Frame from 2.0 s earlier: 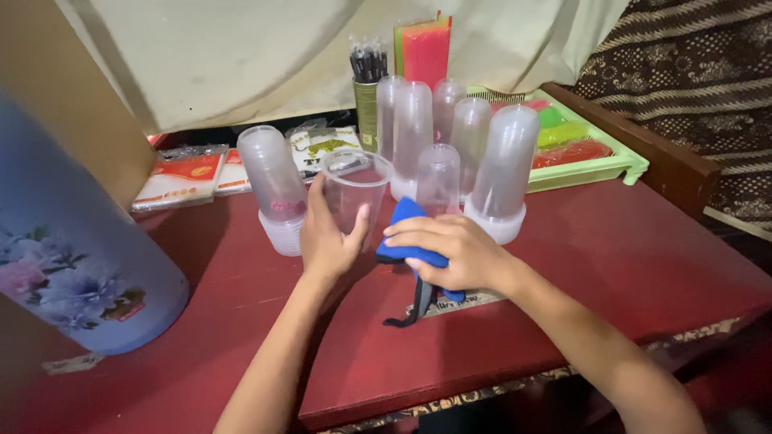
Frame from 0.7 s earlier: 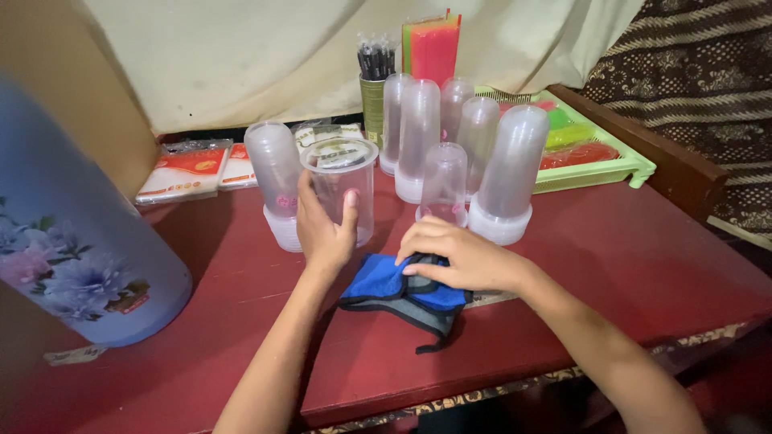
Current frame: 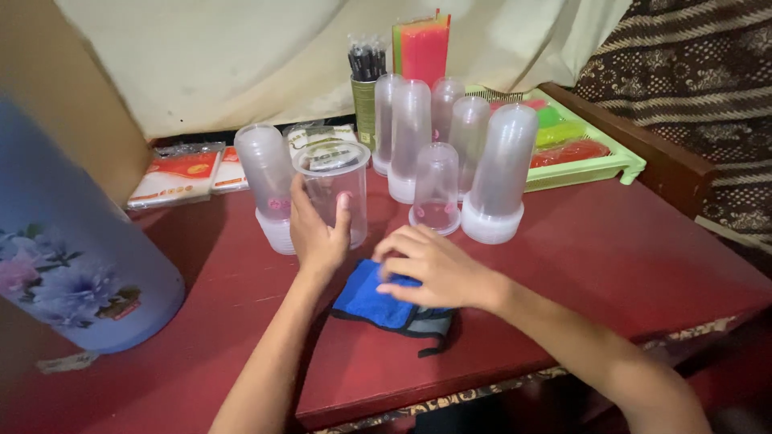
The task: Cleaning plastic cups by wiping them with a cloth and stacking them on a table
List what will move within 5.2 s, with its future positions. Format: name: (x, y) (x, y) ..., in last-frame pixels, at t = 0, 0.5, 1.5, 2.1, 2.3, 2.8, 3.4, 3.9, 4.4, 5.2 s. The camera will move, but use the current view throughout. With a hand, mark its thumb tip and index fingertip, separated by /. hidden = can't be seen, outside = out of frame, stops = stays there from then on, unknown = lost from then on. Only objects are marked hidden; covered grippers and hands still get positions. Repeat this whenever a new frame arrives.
clear plastic cup: (335, 193) (321, 196) (328, 200) (339, 204) (357, 207) (366, 208) (368, 211) (375, 213) (407, 195) (417, 178)
left hand: (345, 198)/(302, 174) (328, 190)/(287, 176) (334, 192)/(297, 175) (329, 196)/(303, 181) (350, 195)/(326, 178) (342, 200)/(334, 170) (347, 189)/(334, 170) (346, 194)/(365, 208) (385, 201)/(388, 228) (394, 213)/(363, 186)
right hand: (379, 292)/(389, 280) (375, 329)/(346, 300) (374, 329)/(346, 296) (385, 263)/(380, 264) (389, 245)/(396, 198) (390, 246)/(395, 199) (404, 229)/(395, 190) (407, 236)/(402, 186) (417, 217)/(423, 188) (422, 210)/(433, 163)

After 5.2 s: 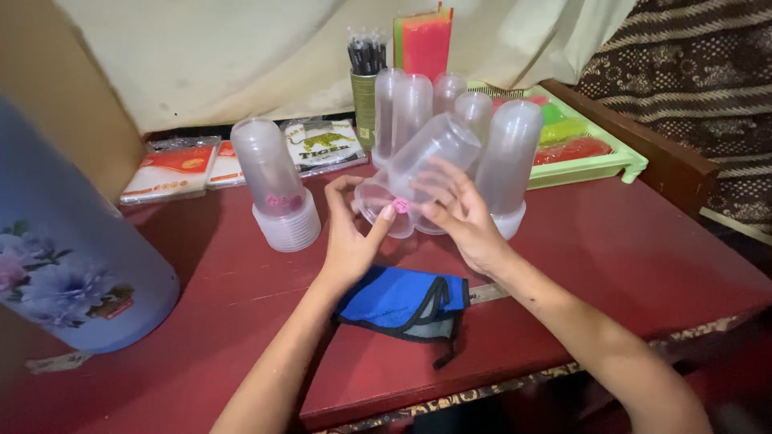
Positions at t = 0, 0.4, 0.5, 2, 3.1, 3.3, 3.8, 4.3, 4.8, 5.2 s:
clear plastic cup: (417, 172) (413, 166) (409, 165) (247, 117) (262, 167) stops
clear plastic cup: (437, 179) (437, 179) (437, 179) (437, 179) (437, 179) (437, 179) (425, 191) (415, 190) (450, 178) (432, 208)
clear plastic cup: hidden hidden hidden hidden hidden hidden hidden (407, 199) (415, 221) (418, 211)
left hand: (393, 209)/(362, 181) (330, 192)/(358, 182) (342, 193)/(365, 196) (374, 214)/(375, 211) (373, 215)/(372, 211) (374, 217)/(374, 213) (402, 237)/(387, 217) (413, 246)/(375, 185) (423, 268)/(396, 205) (410, 264)/(388, 232)
right hand: (422, 206)/(433, 158) (418, 210)/(433, 157) (413, 204)/(428, 150) (275, 147)/(278, 94) (276, 126)/(291, 71) (332, 174)/(320, 114) (417, 196)/(412, 170) (426, 185)/(445, 145) (442, 190)/(517, 136) (447, 257)/(450, 264)

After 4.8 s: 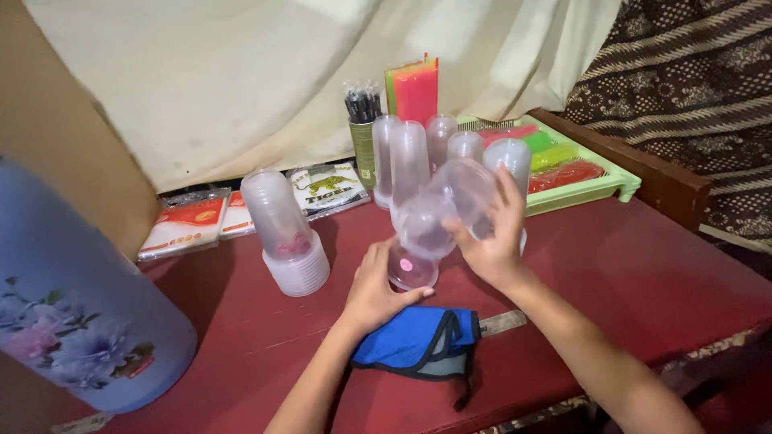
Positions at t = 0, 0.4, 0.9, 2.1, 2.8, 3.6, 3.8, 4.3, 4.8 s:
blue and grey cloth: (416, 342) (416, 342) (416, 342) (416, 342) (416, 342) (388, 337) (397, 309) (393, 255) (387, 298)
clear plastic cup: (446, 210) (429, 240) (421, 244) (387, 281) (358, 243) (352, 250) (350, 248) (367, 263) (366, 251)
clear plastic cup: (416, 253) (419, 242) (444, 227) (431, 215) stops
left hand: (431, 296)/(400, 237) (418, 293)/(394, 263) (418, 292)/(406, 282) (426, 300)/(418, 291) (372, 239)/(357, 221) (348, 228)/(340, 231) (341, 230)/(334, 240) (359, 220)/(368, 228) (351, 226)/(382, 233)
right hand: (441, 221)/(504, 166) (450, 284)/(452, 291) (418, 283)/(432, 282) (405, 319)/(405, 295) (378, 304)/(382, 254) (411, 340)/(369, 317) (415, 307)/(380, 280) (413, 268)/(385, 237) (402, 298)/(358, 286)

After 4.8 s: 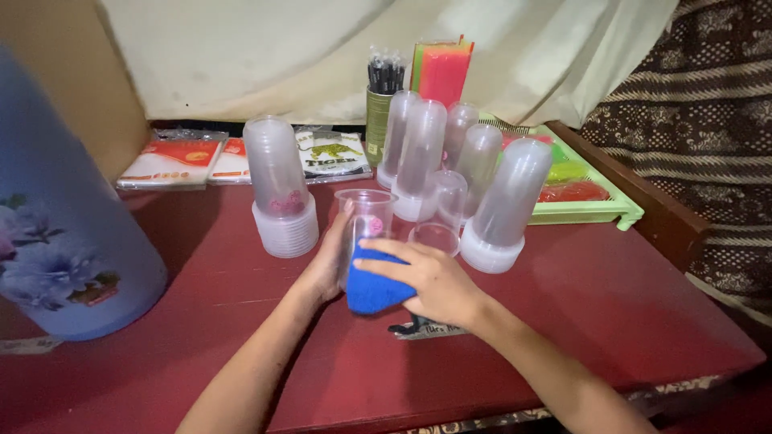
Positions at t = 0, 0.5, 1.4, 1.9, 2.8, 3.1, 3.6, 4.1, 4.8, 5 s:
blue and grey cloth: (380, 283) (392, 286) (394, 251) (390, 251) (401, 251) (393, 276) (389, 284) (401, 249) (383, 307) (392, 301)
clear plastic cup: (364, 231) (371, 235) (372, 258) (369, 253) (373, 257) (370, 247) (370, 240) (365, 257) (374, 240) (372, 241)
left hand: (358, 202)/(385, 216) (360, 201)/(380, 221) (387, 202)/(385, 212) (361, 203)/(387, 220) (384, 209)/(389, 225) (379, 211)/(385, 225) (367, 219)/(370, 228) (373, 224)/(384, 231) (373, 216)/(377, 230) (370, 207)/(374, 227)
right hand: (397, 287)/(356, 266) (410, 293)/(372, 268) (426, 264)/(394, 226) (422, 266)/(386, 228) (420, 265)/(385, 230) (413, 288)/(370, 258) (407, 289)/(362, 266) (418, 266)/(382, 230) (400, 313)/(356, 292) (401, 310)/(363, 288)

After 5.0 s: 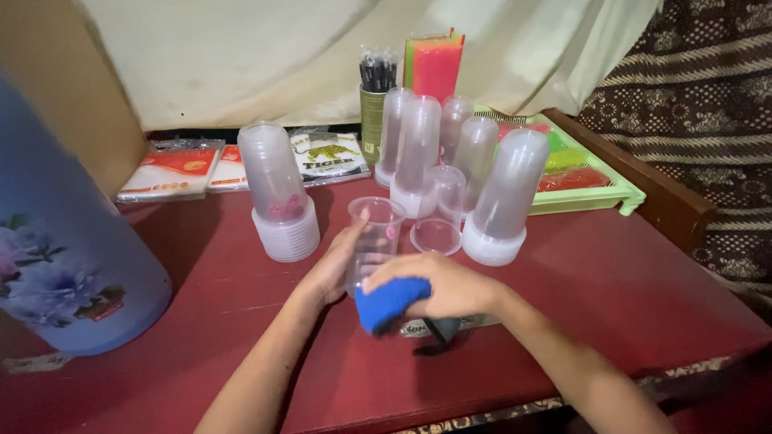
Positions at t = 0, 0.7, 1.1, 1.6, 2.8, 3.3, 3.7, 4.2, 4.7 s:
blue and grey cloth: (392, 301) (396, 250) (395, 250) (382, 283) (378, 271) (414, 222) (413, 241) (432, 236) (425, 242)
clear plastic cup: (373, 241) (367, 256) (367, 250) (367, 236) (381, 226) (386, 255) (376, 224) (384, 255) (388, 243)
left hand: (368, 207)/(374, 227) (360, 212)/(389, 219) (356, 204)/(385, 218) (349, 201)/(378, 213) (367, 211)/(359, 208) (396, 234)/(375, 209) (400, 243)/(358, 196) (383, 221)/(392, 211) (397, 232)/(376, 201)
right hand: (404, 309)/(365, 289) (409, 260)/(381, 228) (411, 259)/(383, 229) (405, 284)/(362, 261) (385, 298)/(358, 267) (413, 237)/(418, 212) (410, 227)/(407, 198) (426, 222)/(425, 209) (416, 233)/(415, 219)

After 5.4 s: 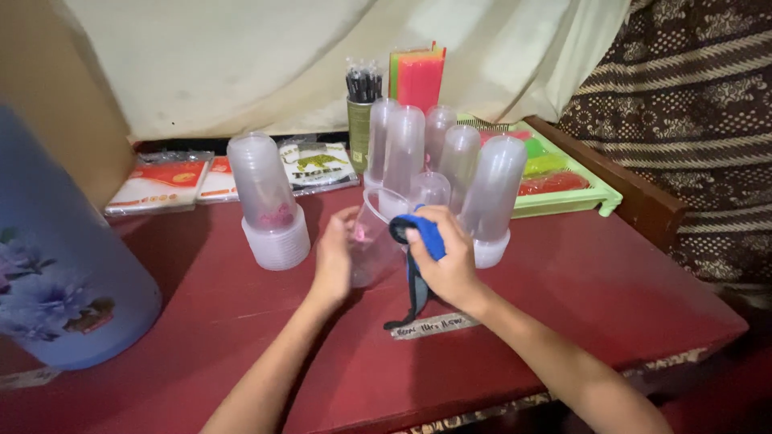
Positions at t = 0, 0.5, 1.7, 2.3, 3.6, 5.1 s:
blue and grey cloth: (417, 245) (407, 241) (421, 231) (415, 239) (396, 230) (380, 291)
clear plastic cup: (375, 237) (373, 233) (375, 253) (369, 252) (377, 243) (354, 222)
left hand: (334, 218)/(357, 210) (365, 223)/(356, 226) (381, 235)/(373, 222) (366, 222)/(367, 223) (369, 217)/(372, 216) (318, 209)/(364, 228)
right hand: (413, 230)/(415, 219) (397, 234)/(400, 214) (413, 218)/(414, 204) (404, 229)/(409, 215) (393, 253)/(380, 227) (373, 317)/(370, 301)

